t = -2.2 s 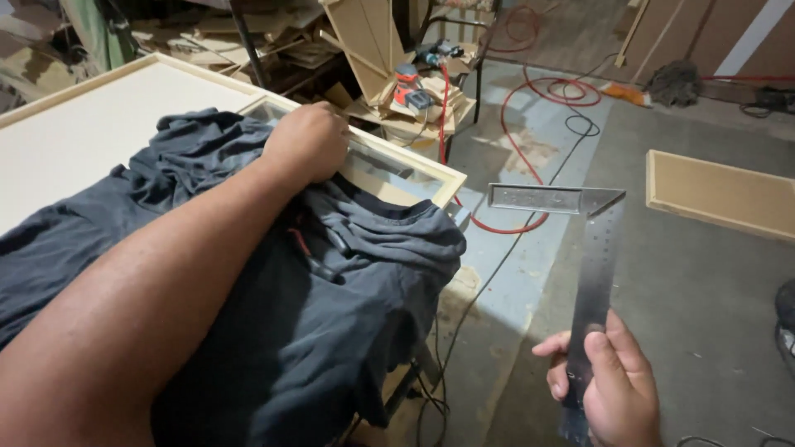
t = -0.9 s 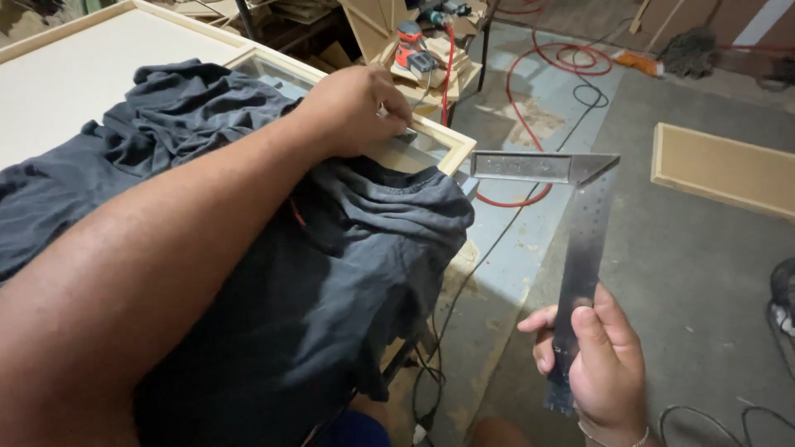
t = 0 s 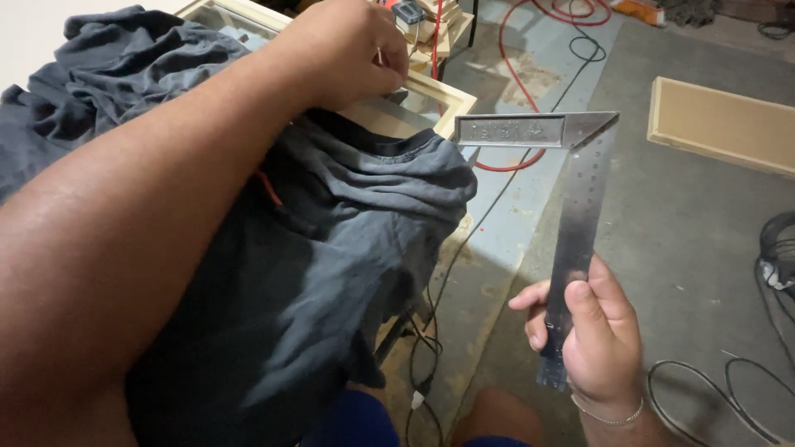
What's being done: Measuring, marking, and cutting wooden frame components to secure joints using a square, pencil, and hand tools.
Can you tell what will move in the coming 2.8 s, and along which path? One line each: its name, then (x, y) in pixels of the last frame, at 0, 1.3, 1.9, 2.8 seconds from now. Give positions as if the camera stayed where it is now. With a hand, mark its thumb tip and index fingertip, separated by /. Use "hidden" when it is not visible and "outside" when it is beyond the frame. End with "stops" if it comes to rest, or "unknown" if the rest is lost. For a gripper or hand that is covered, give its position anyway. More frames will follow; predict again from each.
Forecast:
right hand: (576, 283)/(557, 279) (573, 280)/(566, 281) (574, 283)/(568, 257) (573, 279)/(574, 248)

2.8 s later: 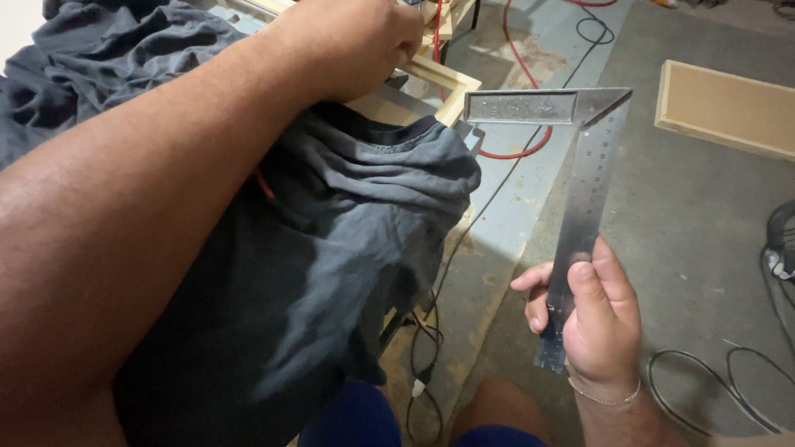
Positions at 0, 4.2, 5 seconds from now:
metal try square: (590, 168) (597, 51) (564, 15)
left hand: (401, 48)/(395, 53) (385, 44)/(378, 52) (334, 9)/(330, 4)
right hand: (580, 270)/(582, 238) (619, 127)/(597, 65) (596, 155)/(566, 159)

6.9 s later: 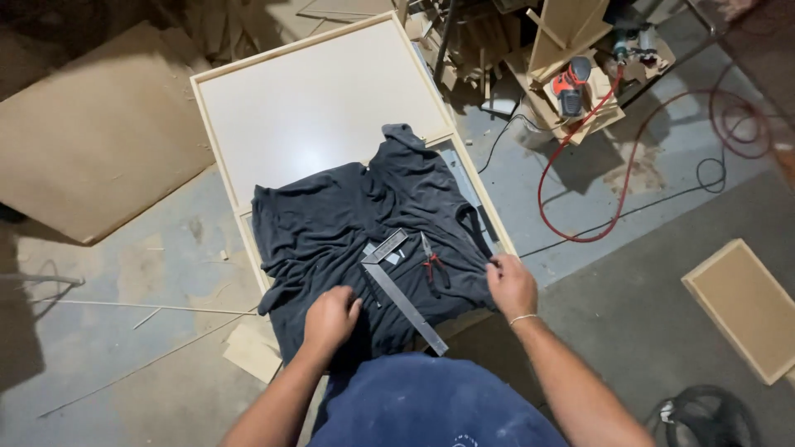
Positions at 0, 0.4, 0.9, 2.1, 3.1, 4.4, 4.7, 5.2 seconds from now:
metal try square: (388, 286) (385, 282) (377, 275) (377, 275) (377, 275) (365, 266) (381, 280) (390, 273)
thin black pencil: hidden hidden hidden (517, 241) (381, 285) (346, 271) stops
left hand: (361, 304)/(354, 299) (361, 284)/(364, 281) (413, 302)/(417, 289) (378, 297)/(378, 291) (358, 310)/(357, 311) (335, 314)/(334, 312) (333, 329)/(329, 327) (333, 325)/(331, 321)
right hand: (486, 268)/(490, 263) (404, 313)/(404, 307) (438, 290)/(435, 286) (503, 240)/(496, 240) (370, 297)/(370, 302) (362, 292)/(373, 283) (408, 331)/(410, 311) (420, 314)/(420, 287)

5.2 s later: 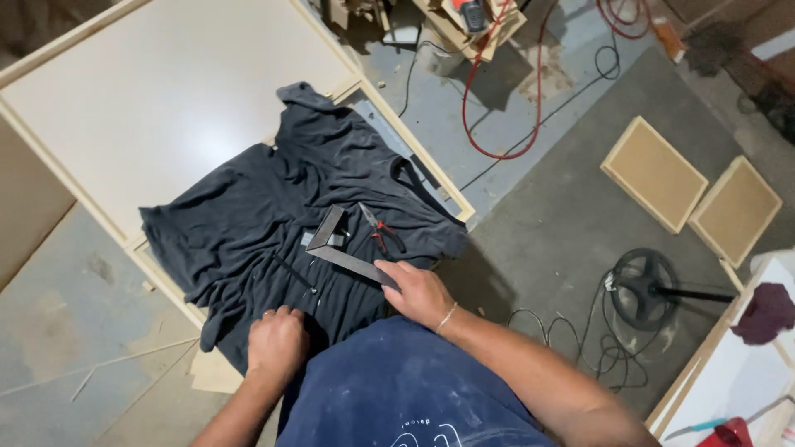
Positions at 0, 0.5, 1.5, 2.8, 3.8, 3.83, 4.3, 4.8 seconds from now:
metal try square: (342, 260) (467, 256) (479, 247) (481, 253) (492, 239) (492, 239) (490, 240) (483, 246)
left hand: (299, 330)/(295, 327) (428, 207)/(423, 210) (454, 194)/(453, 195) (452, 198)/(449, 194) stops
right hand: (388, 291)/(379, 263) (480, 304)/(487, 282) (492, 293)/(500, 272) (492, 298)/(500, 278) (500, 288)/(508, 269) stops

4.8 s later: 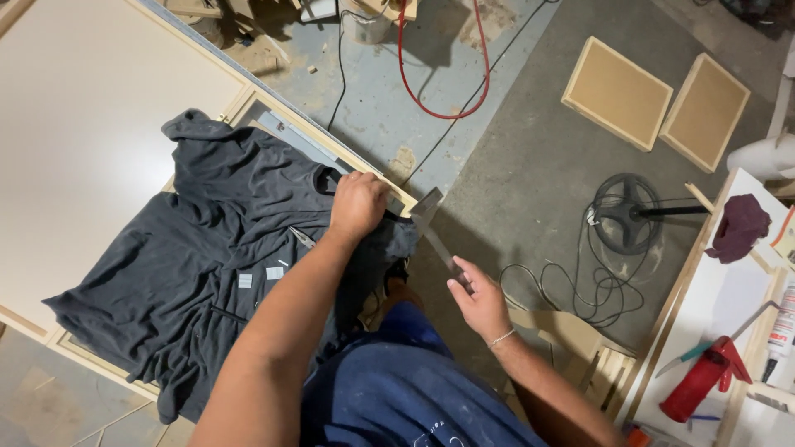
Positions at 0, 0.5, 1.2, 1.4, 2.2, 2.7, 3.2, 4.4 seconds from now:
metal try square: (432, 238) (386, 257) (381, 254) stops
left hand: (383, 194)/(384, 194) (390, 183)/(389, 182) (395, 180)/(388, 186) (392, 184)/(385, 188) (391, 189)/(380, 183) (393, 190)/(390, 187) (384, 198)/(379, 194) (383, 197)/(378, 191)
right hand: (453, 284)/(455, 259) (432, 287)/(422, 270) (427, 288)/(417, 270) (427, 288)/(418, 271) (422, 287)/(413, 270) stops

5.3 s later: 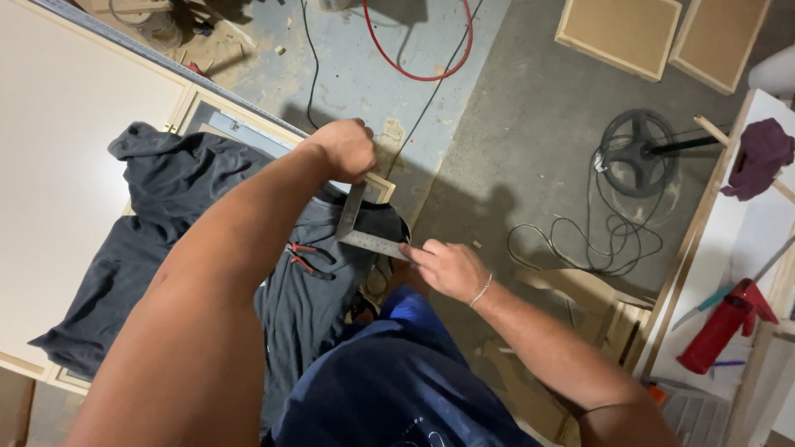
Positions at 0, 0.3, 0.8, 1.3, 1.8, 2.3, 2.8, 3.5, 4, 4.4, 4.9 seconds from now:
metal try square: (364, 241) (368, 243) (371, 242) (368, 240) (366, 244) (353, 274) (363, 303) (369, 250) (405, 223) (403, 227) (415, 214)
left hand: (363, 174)/(354, 166) (361, 177)/(353, 163) (360, 179)/(354, 163) (361, 177)/(358, 162) (362, 171)/(360, 159) (378, 189)/(371, 182) (383, 227)/(370, 196) (347, 204)/(334, 184) (373, 200)/(361, 175) (355, 194)/(353, 190) (260, 197)/(266, 209)
right hand: (415, 266)/(406, 255) (417, 266)/(413, 257) (420, 264)/(415, 255) (413, 268)/(408, 256) (414, 267)/(403, 252) (408, 296)/(395, 281) (418, 322)/(403, 306) (416, 289)/(405, 269) (433, 273)/(429, 249) (433, 275)/(430, 251) (438, 265)/(436, 240)

